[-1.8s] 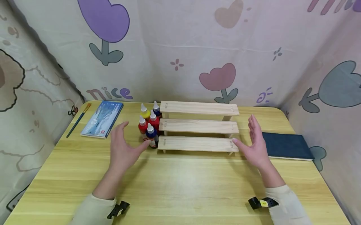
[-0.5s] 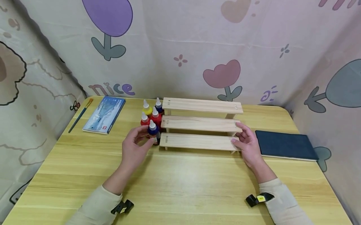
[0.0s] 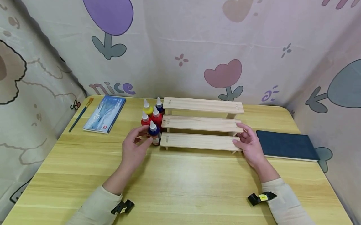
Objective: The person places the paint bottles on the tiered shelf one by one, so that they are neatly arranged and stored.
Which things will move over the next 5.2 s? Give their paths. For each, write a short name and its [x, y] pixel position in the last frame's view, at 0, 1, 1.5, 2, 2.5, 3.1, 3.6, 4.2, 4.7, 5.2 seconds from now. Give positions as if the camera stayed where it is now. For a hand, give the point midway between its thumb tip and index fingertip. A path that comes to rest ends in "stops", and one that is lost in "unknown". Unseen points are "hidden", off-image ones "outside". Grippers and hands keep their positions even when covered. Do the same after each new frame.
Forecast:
blue paint bottle: [154, 134] [154, 137] [153, 138] [151, 138] [150, 139] [151, 133] [158, 122] [167, 101] [175, 92] [178, 91]
left hand: [146, 132] [148, 135] [151, 134] [147, 134] [145, 135] [146, 128] [152, 113] [164, 93] [172, 83] [176, 81]

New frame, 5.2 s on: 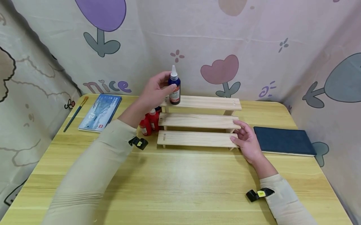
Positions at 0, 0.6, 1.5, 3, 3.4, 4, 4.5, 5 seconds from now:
red paint bottle: [145, 126] [145, 126] [145, 126] [142, 126] [143, 127] [140, 128] [142, 130] [160, 129]
left hand: [172, 79] [169, 76] [138, 92] [135, 117] [135, 118] [131, 120] [132, 122] [151, 120]

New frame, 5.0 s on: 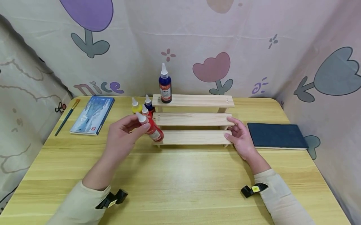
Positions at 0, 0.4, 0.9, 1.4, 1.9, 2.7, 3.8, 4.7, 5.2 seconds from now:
red paint bottle: [152, 129] [169, 120] [188, 102] [204, 91] [219, 88] [223, 88] stops
left hand: [143, 120] [161, 109] [184, 91] [204, 78] [222, 76] [229, 77] [221, 83] [199, 108] [174, 115]

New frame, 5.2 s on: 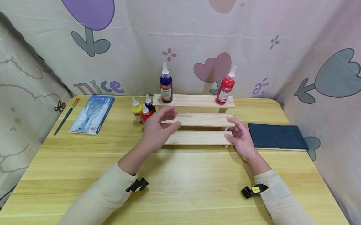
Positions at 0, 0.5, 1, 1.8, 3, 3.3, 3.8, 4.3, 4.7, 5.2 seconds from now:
red paint bottle: [147, 116] [147, 116] [147, 119] [146, 123] [136, 123] [136, 117] [149, 109] [161, 108] [166, 109] [166, 109]
left hand: [175, 115] [151, 119] [139, 114] [139, 115] [123, 113] [124, 107] [140, 98] [156, 97] [164, 98] [165, 98]

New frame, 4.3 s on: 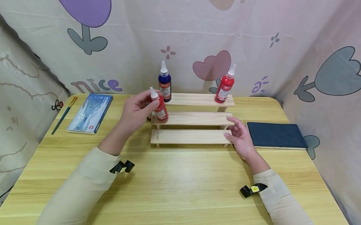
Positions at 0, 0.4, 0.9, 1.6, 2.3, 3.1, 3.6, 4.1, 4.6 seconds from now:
yellow paint bottle: [136, 110] [136, 110] [136, 110] [136, 110] [136, 110] [135, 115] [134, 116] [134, 121] [135, 128]
left hand: [155, 96] [163, 97] [163, 97] [142, 97] [125, 97] [128, 104] [127, 107] [122, 113] [122, 120]

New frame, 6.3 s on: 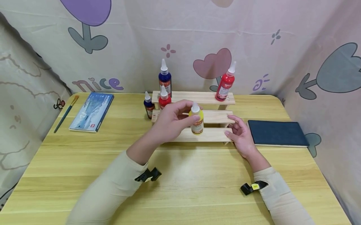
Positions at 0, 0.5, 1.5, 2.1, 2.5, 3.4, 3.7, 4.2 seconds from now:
yellow paint bottle: [196, 121] [211, 106] [223, 106] stops
left hand: [197, 113] [213, 96] [228, 97] [230, 97] [228, 98] [200, 124] [183, 126] [146, 116]

